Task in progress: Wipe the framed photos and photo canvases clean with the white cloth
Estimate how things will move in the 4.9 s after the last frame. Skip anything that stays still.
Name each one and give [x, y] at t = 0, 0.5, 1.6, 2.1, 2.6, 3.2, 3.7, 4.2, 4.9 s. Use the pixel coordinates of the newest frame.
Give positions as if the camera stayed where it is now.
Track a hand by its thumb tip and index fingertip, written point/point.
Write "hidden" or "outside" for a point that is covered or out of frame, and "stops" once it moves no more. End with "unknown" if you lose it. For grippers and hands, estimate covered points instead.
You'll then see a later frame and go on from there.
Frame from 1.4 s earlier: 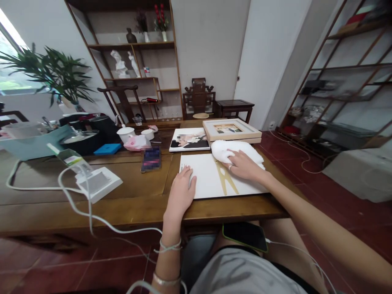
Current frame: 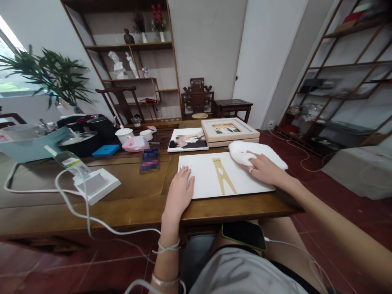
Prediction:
white fluffy cloth: [256, 156] [259, 180] [240, 175] [232, 169] [227, 168] [224, 174] [216, 165] [221, 177] [218, 158]
right hand: [245, 166]/[246, 168] [246, 201]/[245, 205] [227, 195]/[221, 195] [220, 186]/[214, 184] [215, 188]/[211, 186] [213, 195]/[210, 194] [204, 187]/[202, 184] [210, 200]/[207, 200] [207, 173]/[203, 171]

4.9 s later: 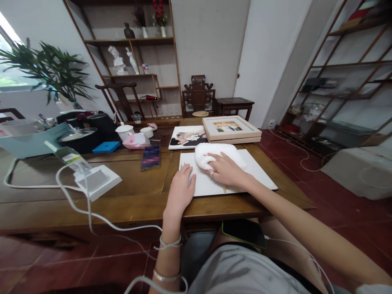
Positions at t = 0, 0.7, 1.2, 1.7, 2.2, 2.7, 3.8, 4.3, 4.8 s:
white fluffy cloth: [219, 156] [226, 155] [253, 155] [258, 174] [251, 174] [229, 156] [220, 156] [224, 180] [221, 158]
right hand: [208, 170]/[204, 169] [216, 165]/[214, 168] [242, 165]/[241, 165] [242, 190]/[236, 189] [233, 186]/[228, 188] [213, 170]/[210, 168] [205, 172]/[204, 169] [223, 209]/[216, 211] [214, 171]/[213, 173]

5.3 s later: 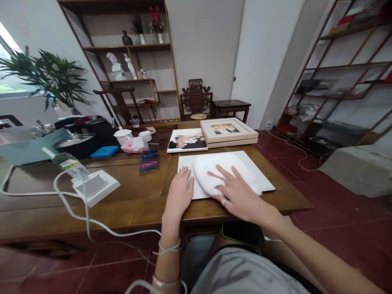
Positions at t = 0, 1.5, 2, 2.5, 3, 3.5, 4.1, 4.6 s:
white fluffy cloth: [225, 174] [257, 175] [249, 154] [258, 175] [245, 154] [247, 161] [251, 167] [232, 156]
right hand: [216, 195]/[213, 197] [250, 193]/[249, 197] [247, 168]/[238, 167] [251, 201]/[255, 207] [234, 166]/[235, 167] [237, 175]/[237, 179] [237, 181]/[237, 184] [217, 168]/[215, 166]

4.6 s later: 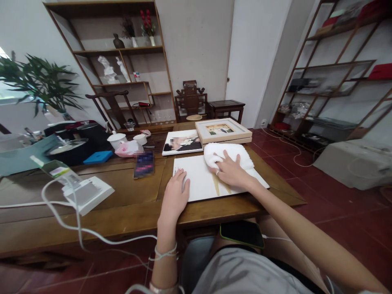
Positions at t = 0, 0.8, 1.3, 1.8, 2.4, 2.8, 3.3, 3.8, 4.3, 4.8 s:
white fluffy cloth: [227, 156] [224, 173] [216, 155] [219, 176] [215, 167] [210, 154] [218, 182] [214, 160] [211, 160] [218, 177]
right hand: [212, 168]/[210, 166] [215, 195]/[212, 196] [203, 168]/[201, 168] [211, 202]/[208, 202] [206, 187]/[203, 185] [202, 169]/[197, 168] [216, 211]/[210, 212] [207, 176]/[202, 175] [206, 179]/[201, 178] [219, 204]/[212, 206]

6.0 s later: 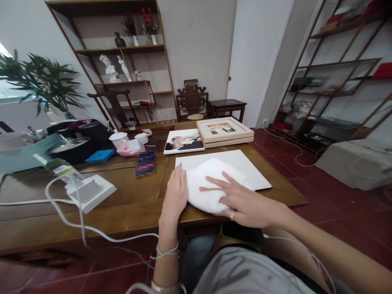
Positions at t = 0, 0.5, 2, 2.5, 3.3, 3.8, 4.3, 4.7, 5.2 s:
white fluffy cloth: [214, 184] [234, 166] [251, 174] [239, 155] [223, 168] [253, 161] [261, 159] [264, 157] [266, 158]
left hand: [184, 171]/[184, 163] [189, 177]/[190, 171] [190, 178]/[189, 172] [190, 178]/[189, 172] [190, 177]/[189, 171] [184, 176]/[180, 168] [181, 175]/[178, 169] [181, 175]/[177, 168] [176, 172]/[177, 167]
right hand: [223, 213]/[209, 215] [237, 184]/[233, 186] [248, 198]/[250, 204] [233, 170]/[231, 172] [227, 186]/[223, 192] [250, 176]/[245, 179] [256, 170]/[251, 169] [263, 172]/[262, 173] [264, 174]/[260, 176]

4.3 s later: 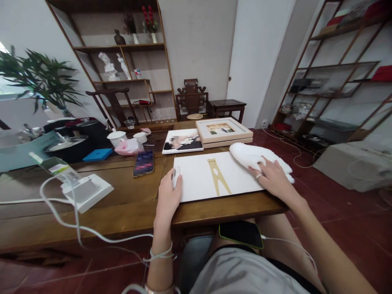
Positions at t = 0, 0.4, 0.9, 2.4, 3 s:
white fluffy cloth: [260, 160] [263, 159] [264, 159] [294, 158] [294, 158]
large dark wedding photo canvas with white back: [218, 175] [218, 175] [218, 175] [247, 111] [219, 164]
left hand: [179, 176]/[176, 169] [179, 175]/[175, 168] [175, 172]/[175, 167] [192, 179]/[183, 165] [219, 200]/[213, 193]
right hand: [255, 171]/[250, 170] [262, 173]/[261, 174] [262, 175]/[259, 177] [253, 159]/[258, 152] [239, 158]/[229, 167]

